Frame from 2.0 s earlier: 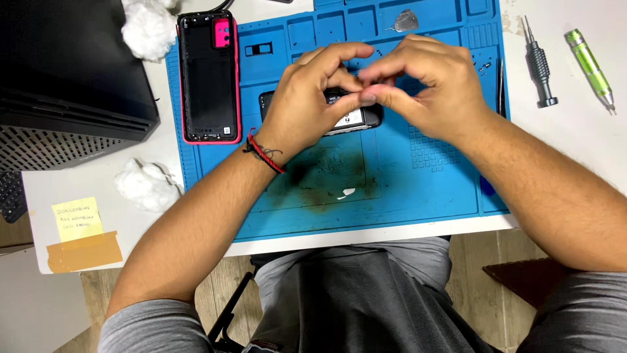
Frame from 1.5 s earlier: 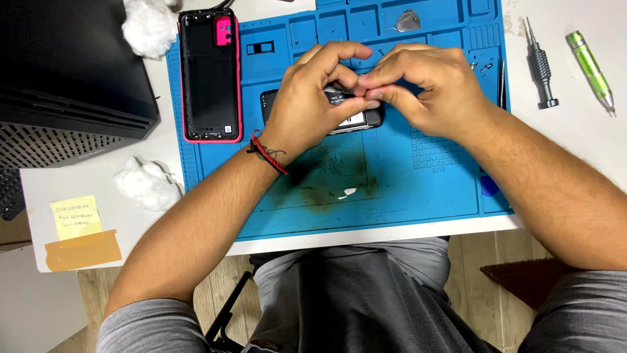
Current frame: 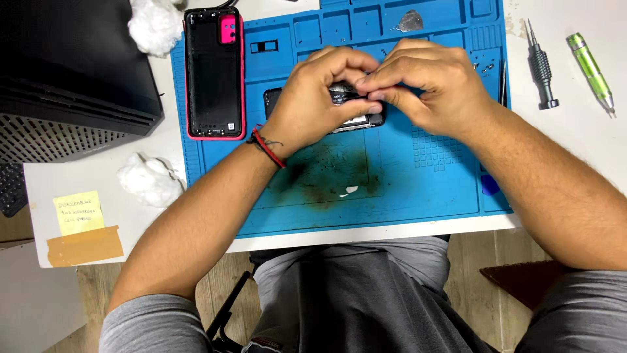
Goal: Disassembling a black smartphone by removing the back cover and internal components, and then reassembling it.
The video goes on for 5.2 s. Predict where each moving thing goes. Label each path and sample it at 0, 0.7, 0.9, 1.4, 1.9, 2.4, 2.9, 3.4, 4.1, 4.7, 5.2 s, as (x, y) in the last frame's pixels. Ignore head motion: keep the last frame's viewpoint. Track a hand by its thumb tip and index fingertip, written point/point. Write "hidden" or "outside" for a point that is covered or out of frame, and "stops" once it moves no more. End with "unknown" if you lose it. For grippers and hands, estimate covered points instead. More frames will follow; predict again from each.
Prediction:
opened black smartphone: (324, 109) (324, 109) (324, 109) (327, 104) (324, 122) stops
small black screwdriver: (353, 94) (354, 93) (371, 90) (405, 61) (395, 83) (389, 88) (380, 89) (378, 93) (373, 91) (380, 87) (322, 58)
left hand: (383, 107)/(376, 74) (380, 107)/(375, 60) (363, 95)/(371, 52) (369, 137)/(364, 66) (364, 156)/(367, 89) (366, 155)/(367, 90) (371, 151)/(369, 92) (386, 103)/(378, 102) (385, 103)/(379, 63) (387, 102)/(380, 54) (324, 62)/(333, 68)
right hand: (368, 87)/(363, 86) (376, 85)/(364, 87) (381, 82)/(366, 79) (390, 66)/(415, 45) (381, 91)/(405, 70) (375, 96)/(397, 78) (376, 100)/(392, 81) (373, 107)/(383, 85) (378, 94)/(378, 83) (386, 84)/(374, 64) (433, 16)/(442, 12)

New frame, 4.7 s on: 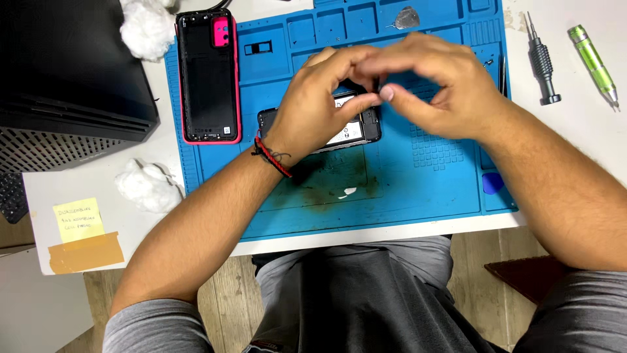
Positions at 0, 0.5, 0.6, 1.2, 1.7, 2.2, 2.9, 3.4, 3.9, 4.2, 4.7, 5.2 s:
small black screwdriver: (376, 86) (316, 58) (321, 66) (339, 119) (345, 132) (350, 130) (347, 128) (346, 128) (345, 128) (344, 127) (341, 122) (341, 120)
metal opening pick: (408, 19) (408, 19) (406, 21) (393, 62) (382, 101) (378, 102) (379, 103) (376, 103) (430, 38) (432, 20) stops
left hand: (384, 101)/(376, 52) (317, 62)/(327, 68) (321, 67)/(327, 74) (342, 114)/(344, 112) (354, 130)/(351, 125) (353, 133)/(352, 125) (350, 132)/(355, 122) (351, 132)/(354, 122) (348, 130)/(357, 121) (357, 119)/(358, 113) (355, 108)/(353, 108) (356, 107)/(347, 106)
right hand: (382, 83)/(370, 62) (430, 11)/(440, 7) (410, 18)/(433, 13) (404, 12)/(417, 14) (380, 98)/(382, 95) (384, 101)/(382, 100) (382, 99)/(382, 100) (379, 97)/(381, 98) (428, 31)/(431, 30) (431, 7)/outside (499, 102)/(529, 92) (518, 96)/(527, 92)

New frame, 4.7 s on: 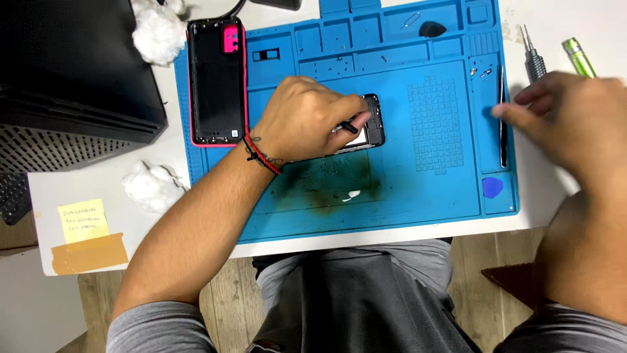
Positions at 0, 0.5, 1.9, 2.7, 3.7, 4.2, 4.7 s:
small black screwdriver: (347, 126) (346, 123) (348, 138) stops
black metal tweezers: (503, 116) (512, 86) (441, 88) (429, 87) (425, 82) (427, 84) (433, 68)
left hand: (360, 112)/(359, 112) (361, 111)/(353, 111) (346, 139)/(373, 126) stops
right hand: (497, 108)/(526, 99) (516, 102)/(525, 98) (402, 105)/(403, 104) (393, 106)/(399, 107) (395, 103)/(397, 106) (398, 106)/(392, 104) (401, 95)/(390, 99)

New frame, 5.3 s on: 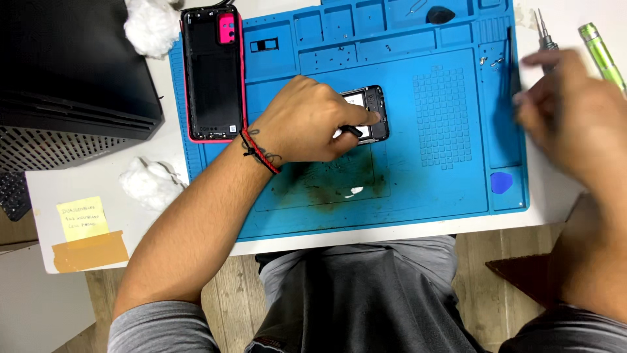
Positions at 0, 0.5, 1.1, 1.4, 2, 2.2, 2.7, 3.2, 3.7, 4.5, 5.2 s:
small black screwdriver: (351, 129) (351, 126) (376, 68) (392, 58) (390, 60) (384, 62) (378, 64) (387, 65) (384, 64) (373, 70) (378, 64)
left hand: (347, 131)/(376, 119) (345, 129)/(370, 115) (376, 77)/(378, 66) (380, 75)/(386, 67) (380, 75)/(386, 70) (381, 76)/(382, 73) (382, 78)/(380, 73) (390, 80)/(364, 57) (392, 77)/(381, 31) (395, 80)/(387, 36) (390, 78)/(388, 34)
right hand: (516, 100)/(526, 64) (499, 97)/(519, 77) (380, 68)/(387, 55) (383, 64)/(394, 44) (380, 69)/(393, 46) (376, 74)/(391, 56) (375, 65)/(390, 58) (373, 74)/(388, 54) (374, 78)/(385, 56) (379, 66)/(376, 60) (386, 59)/(380, 53)

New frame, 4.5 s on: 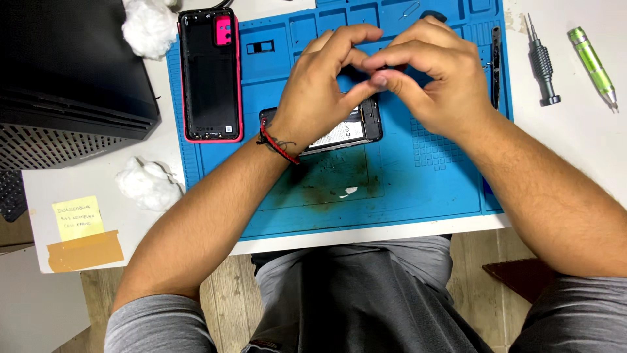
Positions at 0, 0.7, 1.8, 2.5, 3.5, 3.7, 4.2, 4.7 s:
small black screwdriver: (366, 73) (371, 67) (340, 116) (353, 120) stops
black metal tweezers: (496, 74) (496, 74) (496, 74) (496, 74) (495, 80) (500, 80) (472, 30) (434, 49)
left hand: (388, 82)/(380, 39) (383, 80)/(380, 37) (344, 108)/(341, 110) (338, 120)/(331, 119) (342, 119)/(351, 105) (342, 118)/(350, 106) (342, 119)/(361, 102) (341, 119)/(363, 100)
right hand: (372, 68)/(369, 63) (379, 62)/(373, 55) (379, 79)/(391, 88) (381, 83)/(384, 89) (486, 80)/(505, 82) (497, 87)/(519, 58) (451, 57)/(453, 52) (413, 67)/(416, 53)

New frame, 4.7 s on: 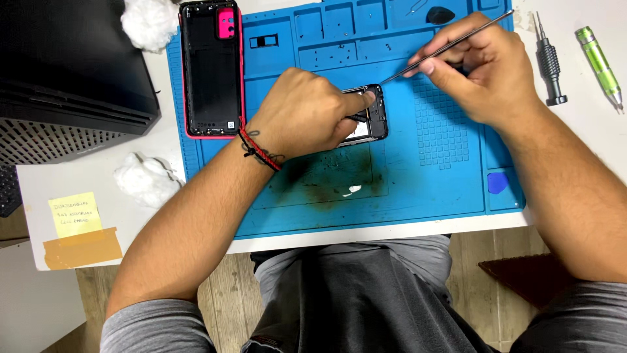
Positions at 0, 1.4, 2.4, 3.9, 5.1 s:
black metal tweezers: (448, 47) (445, 49) (436, 84) (432, 113) (425, 127)
right hand: (422, 65)/(426, 51) (421, 67)/(424, 53) (411, 92)/(417, 84) (410, 117)/(416, 110) (397, 110)/(411, 112)

